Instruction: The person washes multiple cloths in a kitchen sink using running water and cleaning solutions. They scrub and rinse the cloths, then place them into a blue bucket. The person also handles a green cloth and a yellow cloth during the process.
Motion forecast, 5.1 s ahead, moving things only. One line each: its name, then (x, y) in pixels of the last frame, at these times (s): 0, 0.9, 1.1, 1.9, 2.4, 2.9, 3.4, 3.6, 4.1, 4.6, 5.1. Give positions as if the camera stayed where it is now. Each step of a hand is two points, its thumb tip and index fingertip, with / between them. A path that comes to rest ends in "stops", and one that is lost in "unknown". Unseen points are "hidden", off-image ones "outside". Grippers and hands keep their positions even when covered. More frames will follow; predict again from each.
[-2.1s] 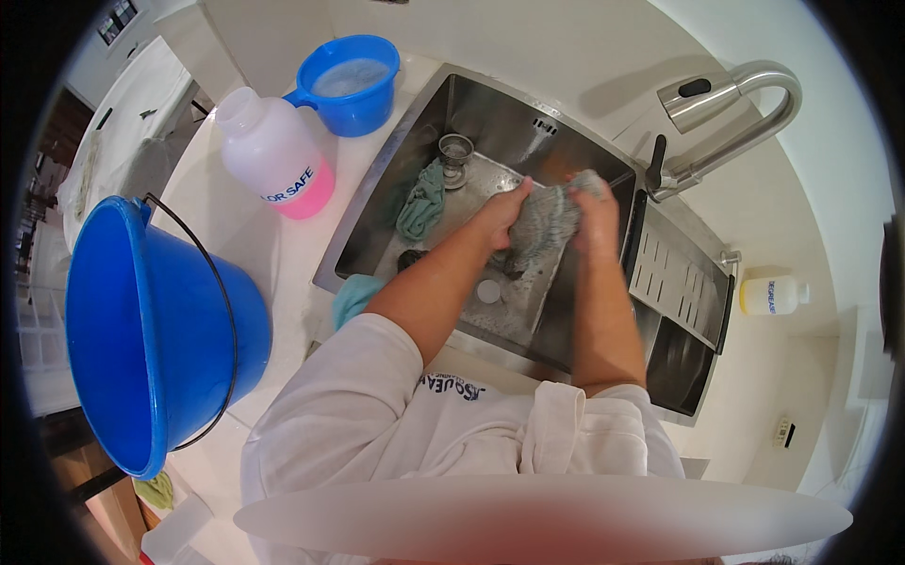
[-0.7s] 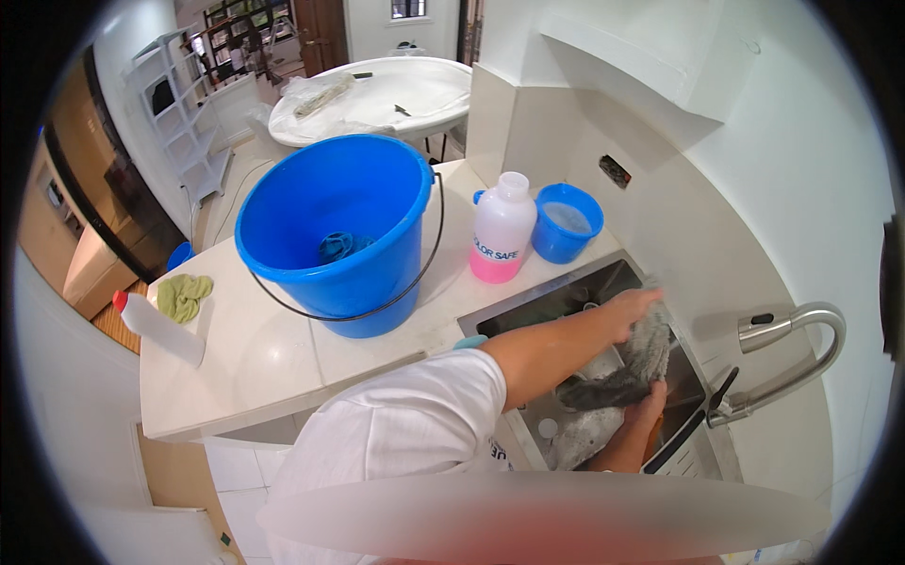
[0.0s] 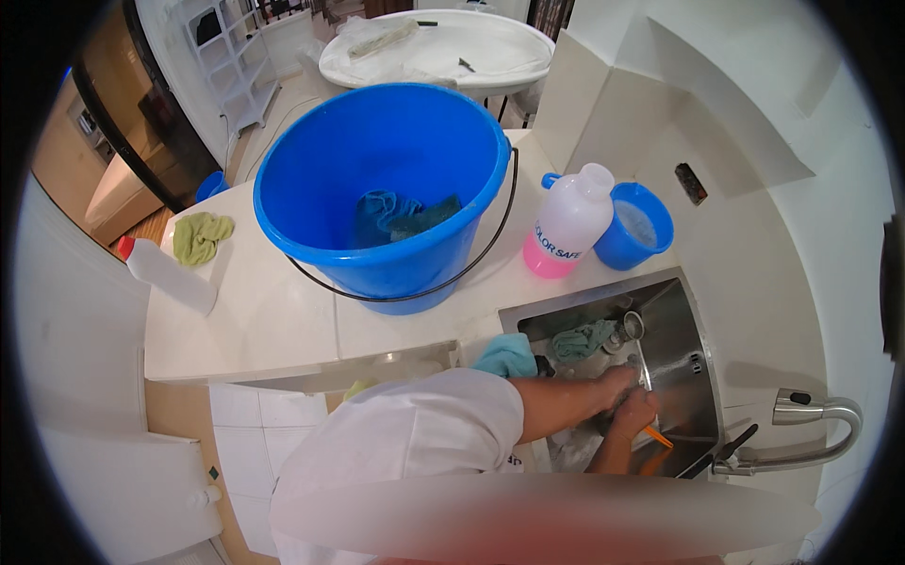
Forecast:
grey-green cloth: (617, 404) (629, 421) (653, 426) (637, 381) (628, 400) (633, 407) (624, 399) (632, 395) (630, 408) (629, 410) (669, 420)
left hand: (636, 370)/(641, 376) (646, 428)/(639, 418) (659, 429)/(663, 424) (657, 369)/(661, 382) (646, 377)/(652, 387) (647, 379)/(651, 390) (644, 376)/(643, 389) (646, 377)/(645, 391) (650, 392)/(649, 397) (653, 391)/(651, 394) (706, 420)/(718, 406)
right hand: (637, 387)/(633, 396) (677, 392)/(673, 394) (688, 404)/(676, 395) (632, 383)/(639, 385) (642, 388)/(652, 375) (657, 376)/(656, 385) (647, 381)/(644, 388) (641, 383)/(639, 389) (658, 395)/(654, 402) (748, 424)/(761, 431) (731, 402)/(734, 393)

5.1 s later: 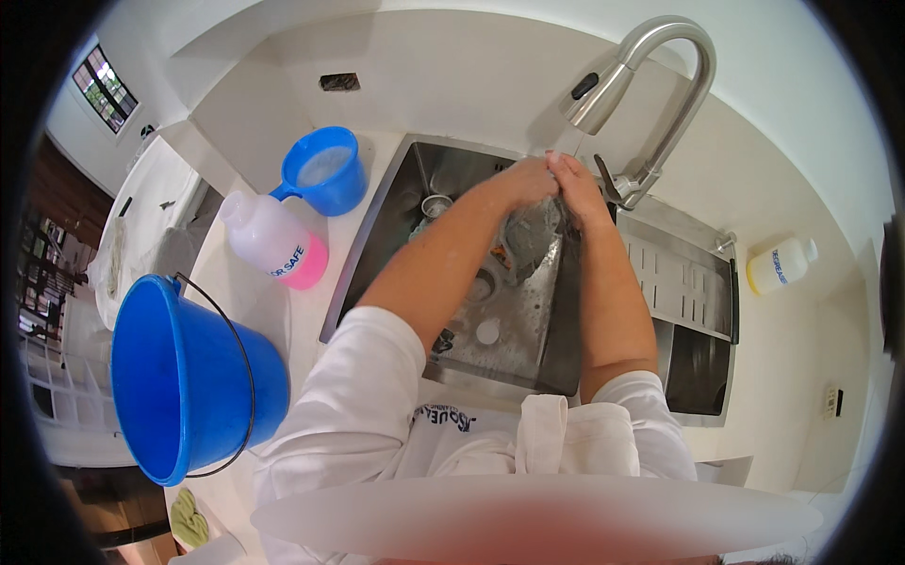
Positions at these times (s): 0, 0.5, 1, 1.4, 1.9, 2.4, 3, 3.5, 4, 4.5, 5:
grey-green cloth: (530, 233) (539, 205) (514, 250) (516, 250) (522, 233) (518, 264) (530, 243) (551, 185) (522, 206) (527, 235) (523, 217)
left hand: (557, 196)/(556, 174) (558, 163)/(559, 148) (520, 163)/(540, 168) (532, 175)/(545, 179) (534, 181)/(543, 190) (533, 181)/(545, 188) (549, 176)/(553, 189) (552, 172)/(547, 169) (525, 171)/(545, 182) (533, 180)/(549, 187) (522, 185)/(537, 195)
right hand: (557, 160)/(555, 150) (571, 139)/(565, 137) (516, 170)/(527, 177) (526, 178)/(532, 182) (529, 169)/(533, 177) (516, 186)/(527, 190) (548, 184)/(552, 177) (555, 160)/(550, 156) (519, 180)/(537, 173) (525, 184)/(534, 187) (517, 177)/(525, 184)

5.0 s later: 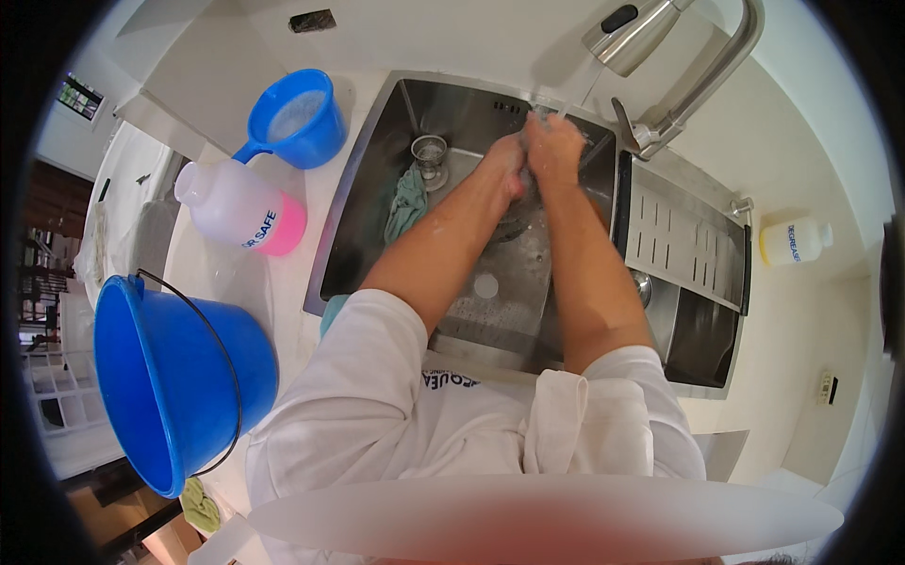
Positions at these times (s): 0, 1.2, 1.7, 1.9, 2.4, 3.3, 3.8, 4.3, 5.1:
grey-green cloth: (527, 162) (528, 140) (516, 175) (532, 192) (543, 155) (488, 150) (494, 150) (503, 157) (502, 171)
left hand: (526, 127)/(543, 137) (551, 91)/(554, 111) (521, 113)/(536, 123) (543, 119)/(552, 128) (564, 167)/(551, 156) (492, 125)/(514, 133) (509, 147)/(520, 152) (498, 132)/(520, 143) (505, 153)/(519, 160)
right hand: (522, 119)/(530, 127) (543, 144)/(558, 125) (523, 125)/(529, 141) (551, 119)/(552, 135) (556, 96)/(565, 100) (510, 145)/(512, 141) (515, 137)/(522, 151) (516, 140)/(515, 138) (513, 131)/(530, 127)

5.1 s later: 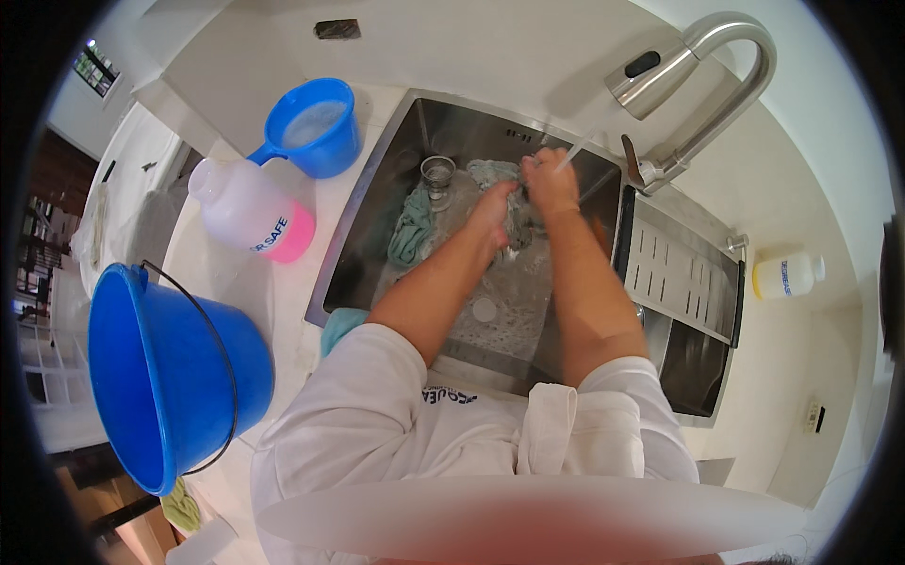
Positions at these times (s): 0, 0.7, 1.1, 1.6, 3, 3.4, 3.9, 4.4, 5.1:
grey-green cloth: (509, 198) (571, 173) (623, 173) (564, 193) (530, 141) (545, 151) (532, 168) (496, 173) (481, 227)
left hand: (514, 180)/(526, 188) (535, 203)/(513, 161) (575, 196)/(568, 185) (584, 176)/(592, 162) (580, 178)/(551, 107) (571, 157)/(568, 112) (561, 153)/(547, 113) (493, 144)/(495, 139) (540, 237)/(539, 225)
right hand: (523, 159)/(540, 156) (574, 110)/(579, 118) (678, 137)/(655, 131) (554, 199)/(584, 163) (526, 177)/(551, 163) (524, 192)/(561, 165) (595, 177)/(544, 149) (557, 149)/(539, 141) (472, 264)/(470, 258)

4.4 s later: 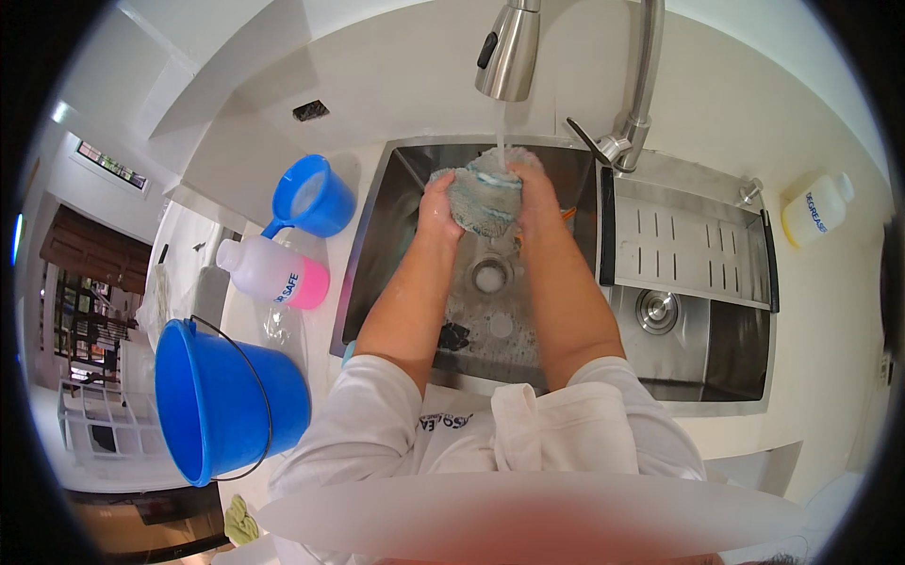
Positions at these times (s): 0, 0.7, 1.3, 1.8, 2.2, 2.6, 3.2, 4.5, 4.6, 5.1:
grey-green cloth: (486, 195) (488, 248) (517, 210) (513, 207) (494, 249) (491, 219) (518, 277) stops
white degreaser bottle: (816, 210) (816, 210) (816, 210) (816, 210) (810, 209) (810, 212) (692, 231) (493, 216) (507, 217) (503, 218)
white bottle cap: (844, 186) (844, 186) (844, 186) (844, 186) (842, 185) (845, 188) (771, 162) (379, 213) (395, 217) (393, 214)
left hand: (456, 171)/(462, 165) (530, 245)/(531, 234) (521, 182)/(522, 153) (519, 172)/(504, 156) (508, 203)/(488, 192) (503, 184)/(483, 179) (570, 241)/(561, 168) (414, 174)/(414, 166) (412, 174)/(426, 172) (416, 198)/(412, 159)
right hand: (511, 156)/(497, 155) (456, 283)/(455, 279) (546, 210)/(545, 213) (757, 176)/(765, 172) (823, 181)/(845, 173) (832, 179)/(849, 191) (756, 162)/(793, 124) (616, 206)/(593, 173) (619, 201)/(601, 168) (614, 205)/(591, 184)

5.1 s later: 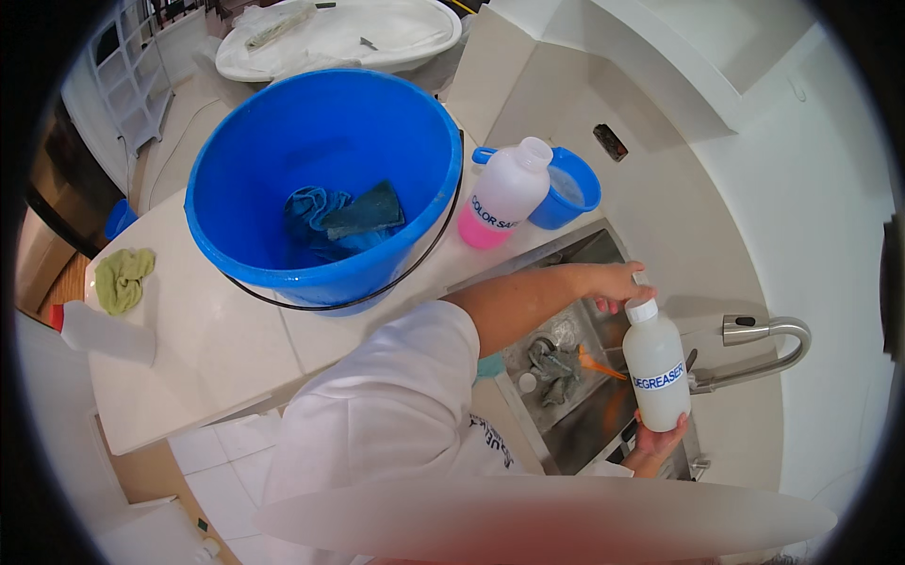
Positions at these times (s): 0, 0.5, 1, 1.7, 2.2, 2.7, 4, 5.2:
white degreaser bottle: (656, 367) (653, 365) (674, 338) (581, 178) (583, 182) (556, 140) (656, 373) (647, 368)
white bottle cap: (641, 307) (634, 297) (584, 297) hidden hidden hidden (631, 310) (674, 330)
left hand: (640, 306)/(644, 275) (640, 309)/(647, 298) (595, 301)/(577, 301) (535, 325)/(531, 313) (535, 328)/(531, 317) (539, 330)/(534, 321) (636, 293)/(617, 307) (669, 321)/(673, 304)
right hand: (687, 413)/(679, 390) (684, 411)/(681, 387) (711, 393)/(708, 362) (736, 166)/(687, 133) (732, 175)/(697, 154) (706, 137)/(682, 84) (659, 416)/(694, 398) (657, 399)/(643, 377)

